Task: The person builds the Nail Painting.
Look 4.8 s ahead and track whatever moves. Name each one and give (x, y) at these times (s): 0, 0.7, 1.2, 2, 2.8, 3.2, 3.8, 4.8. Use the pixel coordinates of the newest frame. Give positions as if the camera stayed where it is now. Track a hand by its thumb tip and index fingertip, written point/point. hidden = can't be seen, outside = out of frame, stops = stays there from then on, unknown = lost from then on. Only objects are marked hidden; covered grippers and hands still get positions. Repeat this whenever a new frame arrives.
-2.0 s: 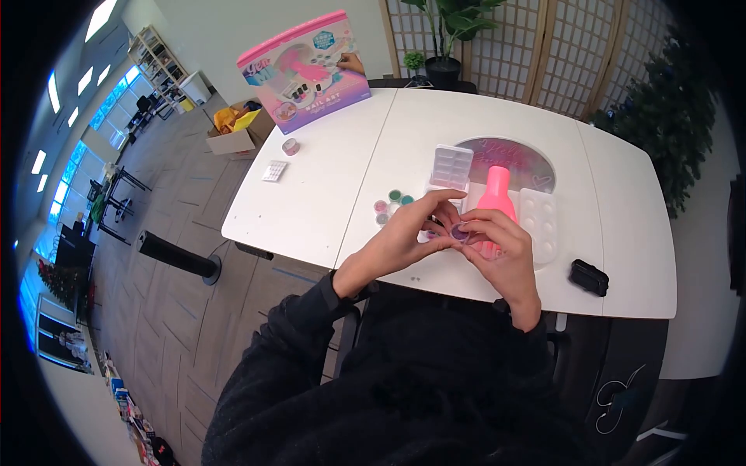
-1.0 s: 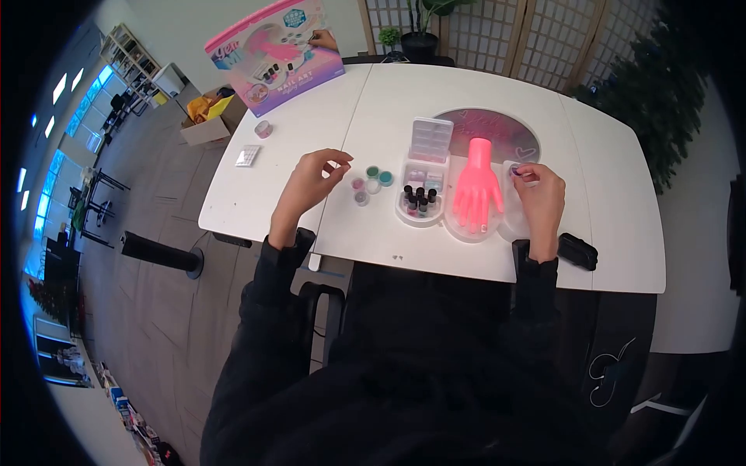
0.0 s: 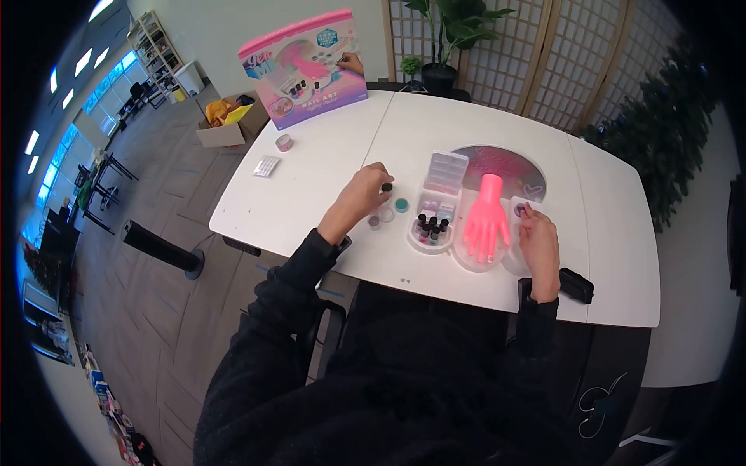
green glitter jar: (386, 188) (456, 223) (539, 220) stops
pink glitter jar: (376, 207) (376, 207) (374, 206) (372, 206) (371, 189) (365, 203) (438, 219) (522, 227)
left hand: (386, 191)/(392, 179) (461, 236)/(471, 186) (417, 192)/(422, 175) (371, 208)/(377, 203) (375, 192)/(379, 181) (366, 205)/(369, 193) (438, 231)/(447, 187) (382, 204)/(386, 198)
right hand: (525, 222)/(521, 218) (457, 236)/(455, 211) (538, 225)/(537, 211) (545, 218)/(538, 207) (539, 223)/(542, 210) (533, 228)/(540, 215) (440, 238)/(438, 218) (517, 230)/(522, 212)

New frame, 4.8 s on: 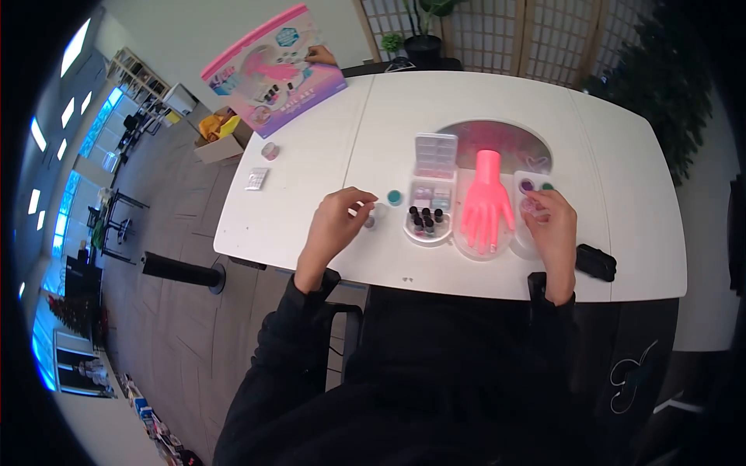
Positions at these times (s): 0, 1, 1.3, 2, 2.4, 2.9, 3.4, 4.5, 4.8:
teal glitter jar: (394, 197) (394, 197) (394, 197) (413, 194) (469, 236) (550, 208) stops
white glitter jar: (380, 211) (380, 211) (380, 211) (380, 211) (380, 211) (380, 211) (379, 213) (537, 227) (557, 233)
silver glitter jar: (369, 221) (369, 221) (369, 221) (369, 221) (369, 221) (369, 221) (371, 222) (504, 242) (533, 230)
left hand: (369, 203)/(374, 195) (357, 195)/(362, 190) (375, 199)/(379, 189) (415, 201)/(408, 144) (454, 250)/(458, 185) (369, 217)/(370, 190) (379, 219)/(380, 201) (506, 253)/(514, 227) (517, 234)/(521, 228)
right hand: (524, 209)/(526, 188) (527, 207)/(523, 196) (533, 207)/(531, 197) (503, 217)/(507, 188) (462, 249)/(465, 231) (548, 211)/(553, 205) (549, 207)/(556, 187) (527, 231)/(530, 206) (551, 236)/(557, 217)

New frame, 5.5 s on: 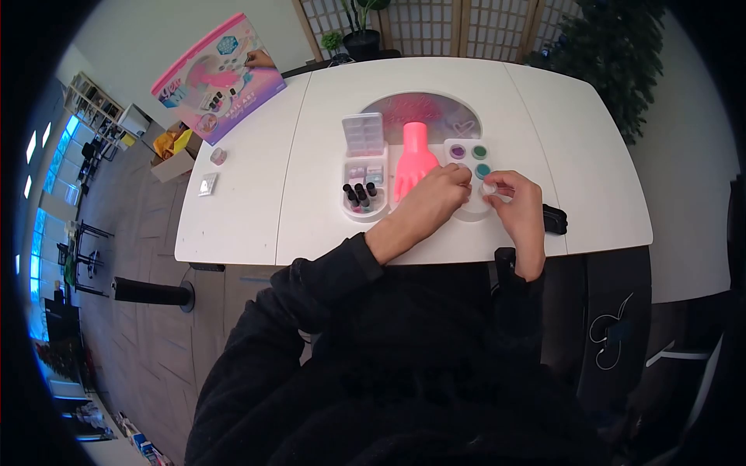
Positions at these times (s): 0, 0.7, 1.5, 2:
left hand: (465, 197)/(465, 191) (459, 195)/(465, 184) (424, 185)/(435, 170) (359, 143)/(368, 125)
right hand: (487, 194)/(488, 175) (488, 195)/(491, 184) (518, 202)/(518, 179) (542, 205)/(533, 188)

